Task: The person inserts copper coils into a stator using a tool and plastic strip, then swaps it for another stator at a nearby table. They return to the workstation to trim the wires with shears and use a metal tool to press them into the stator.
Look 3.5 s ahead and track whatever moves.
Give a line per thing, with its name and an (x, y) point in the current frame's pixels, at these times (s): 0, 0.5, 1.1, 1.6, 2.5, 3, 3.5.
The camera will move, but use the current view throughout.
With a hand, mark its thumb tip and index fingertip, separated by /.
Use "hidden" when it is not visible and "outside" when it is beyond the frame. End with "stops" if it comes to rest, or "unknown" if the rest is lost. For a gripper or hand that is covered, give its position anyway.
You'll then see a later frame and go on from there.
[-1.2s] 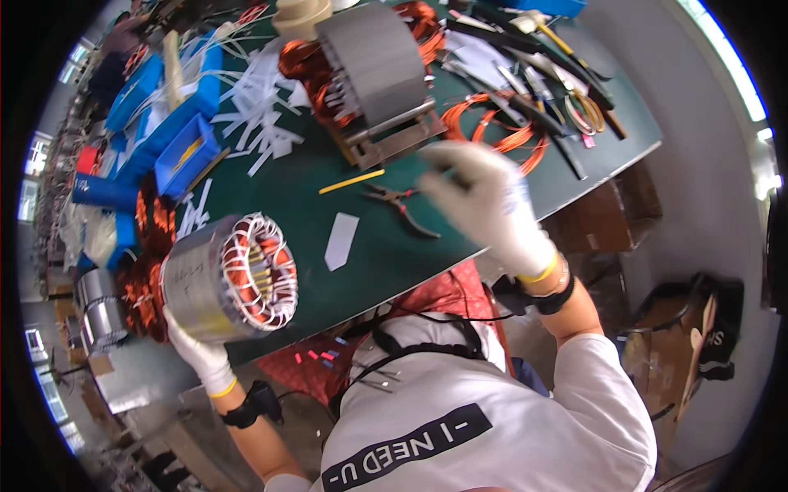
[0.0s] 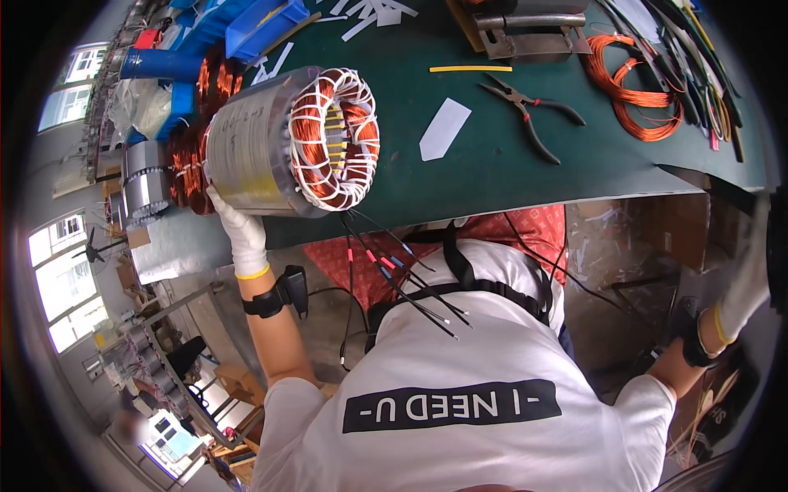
stator with white-laced copper windings: (281, 143) (279, 142) (281, 141) (261, 140) (272, 150) (273, 149) (260, 146)
black-handled metal pressing tool: (720, 191) (502, 120) (485, 94) (385, 122) (480, 188) (469, 141) (386, 162)
left hand: (208, 196)/(216, 170) (200, 193)/(215, 166) (201, 196)/(209, 163) (188, 198)/(203, 164) (201, 201)/(210, 170) (191, 204)/(209, 166) (191, 209)/(204, 168)
right hand: (748, 213)/(755, 196) (461, 118)/(452, 105) (440, 97)/(426, 97) (335, 139)/(324, 131) (449, 187)/(443, 178) (450, 152)/(437, 142) (334, 160)/(325, 151)

